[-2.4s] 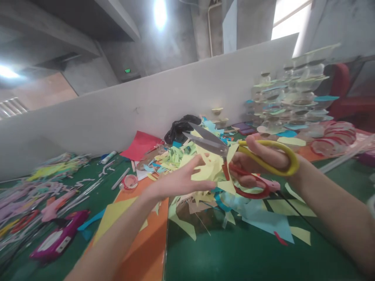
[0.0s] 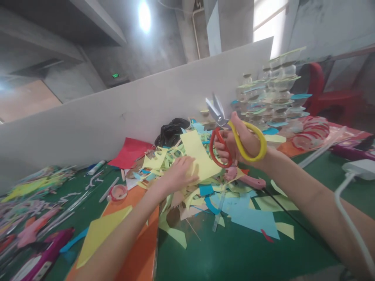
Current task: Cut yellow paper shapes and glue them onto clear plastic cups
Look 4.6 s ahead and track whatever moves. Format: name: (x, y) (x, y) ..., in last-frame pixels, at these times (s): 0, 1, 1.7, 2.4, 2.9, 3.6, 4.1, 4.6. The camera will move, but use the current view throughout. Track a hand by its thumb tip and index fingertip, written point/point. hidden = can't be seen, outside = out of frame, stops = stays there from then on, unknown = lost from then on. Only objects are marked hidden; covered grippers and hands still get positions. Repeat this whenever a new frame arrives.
scissors with red and yellow handles: (230, 134) (217, 146) (213, 152) (208, 156) (207, 162) (205, 163) (198, 177) (197, 181)
wide yellow paper piece: (200, 168) (158, 177) (158, 184) (141, 164) (139, 162) (135, 158) (119, 160) (136, 158)
left hand: (198, 179)/(196, 163) (144, 174)/(145, 174) (158, 177)/(149, 164) (140, 171)/(139, 167) unknown
right hand: (233, 110)/(222, 142) (203, 135)/(210, 152) (200, 139)/(208, 158) (196, 148)/(208, 170) (191, 162)/(208, 172) (190, 164)/(207, 174) (186, 183)/(207, 189) (184, 191)/(203, 189)

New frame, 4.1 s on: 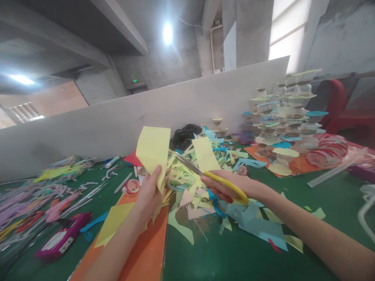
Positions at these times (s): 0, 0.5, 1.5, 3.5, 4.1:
scissors with red and yellow handles: (211, 178) (210, 182) (205, 183) (205, 179) (212, 172)
wide yellow paper piece: (154, 152) (172, 151) (185, 155) hidden (129, 222)
left hand: (164, 165)/(162, 164) (176, 169)/(173, 171) (183, 174)/(185, 192) unknown
right hand: (200, 182)/(218, 190) (198, 188)/(214, 190) (194, 190)/(207, 190) (193, 185)/(210, 187) (198, 174)/(214, 183)

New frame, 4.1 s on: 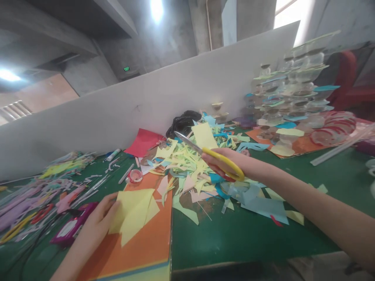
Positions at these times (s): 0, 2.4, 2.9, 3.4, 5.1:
scissors with red and yellow handles: (212, 156) hidden (218, 145) (204, 159) (209, 172)
long yellow paper piece: (205, 138) (205, 138) (204, 143) (140, 125) (176, 142)
left hand: (122, 199)/(120, 193) (132, 171)/(135, 164) (204, 133)/(201, 132) (140, 134)/(135, 132) (173, 145)/(171, 143)

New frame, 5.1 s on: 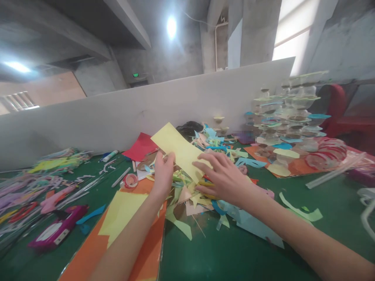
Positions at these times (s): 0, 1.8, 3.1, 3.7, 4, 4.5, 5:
long yellow paper piece: (180, 151) (194, 154) (183, 148) (197, 156) (195, 156) (193, 154) (198, 154)
left hand: (175, 153)/(172, 152) (190, 157)/(189, 160) (183, 156)/(180, 147) (193, 159)/(191, 153) (192, 158)/(189, 156) (192, 159)/(190, 150) (195, 160)/(194, 156)
right hand: (198, 181)/(196, 165) (203, 168)/(205, 165) (206, 166)/(206, 169) (208, 161)/(210, 165) (209, 162)/(210, 165) (210, 158)/(212, 162) (210, 158)/(213, 158)

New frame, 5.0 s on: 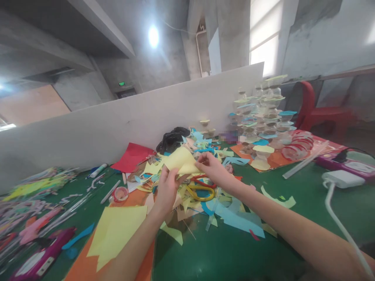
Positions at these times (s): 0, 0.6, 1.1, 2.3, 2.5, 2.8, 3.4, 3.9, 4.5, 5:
scissors with red and yellow handles: (197, 187) (197, 187) (197, 187) (197, 187) (197, 187) (197, 187) (198, 190) (197, 187) (194, 164) (200, 171)
long yellow paper piece: (182, 162) (182, 158) (183, 162) (185, 156) (181, 156) (169, 158) (177, 154) (173, 150) (143, 138) (150, 142)
left hand: (180, 167)/(179, 163) (185, 166)/(185, 167) (186, 169)/(183, 178) (187, 167)/(186, 178) (183, 165)/(185, 176) (172, 164)/(175, 172) (169, 164)/(169, 165) (174, 166)/(169, 159) (150, 158)/(145, 153) (152, 160)/(148, 153)
right hand: (196, 163)/(199, 163) (197, 161)/(197, 162) (197, 161)/(199, 163) (188, 165)/(192, 170) (196, 153)/(201, 163) (214, 137)/(209, 146) (192, 184)/(199, 187) (198, 189)/(201, 187) (198, 170)/(198, 165) (189, 177)/(198, 175)

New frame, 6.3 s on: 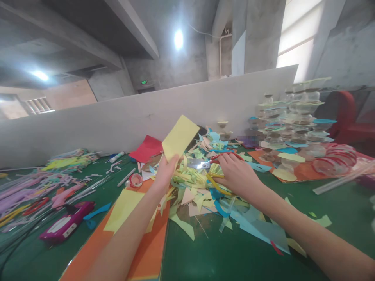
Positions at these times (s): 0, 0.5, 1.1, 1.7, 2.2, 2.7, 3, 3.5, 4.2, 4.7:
scissors with red and yellow handles: (213, 171) (214, 171) (215, 172) (227, 158) (218, 166) stops
long yellow paper piece: (180, 137) (176, 147) (190, 141) (180, 146) (171, 141) (182, 136) (191, 138) (191, 139) (191, 140) (196, 138)
left hand: (180, 155)/(179, 152) (182, 153)/(182, 150) (184, 156)/(184, 151) (179, 158)/(177, 157) (174, 147)/(174, 148) (181, 151)/(181, 151) (187, 153)/(187, 155) (187, 153)/(187, 156) (188, 153)/(188, 156) (190, 154)/(188, 159)
right hand: (214, 177)/(219, 166) (215, 177)/(219, 165) (215, 179)/(219, 167) (225, 162)/(235, 159) (211, 167)/(214, 173) (211, 172)/(214, 174) (209, 173)/(212, 175) (210, 172)/(212, 174) (210, 172)/(213, 173) (210, 174)/(215, 176)

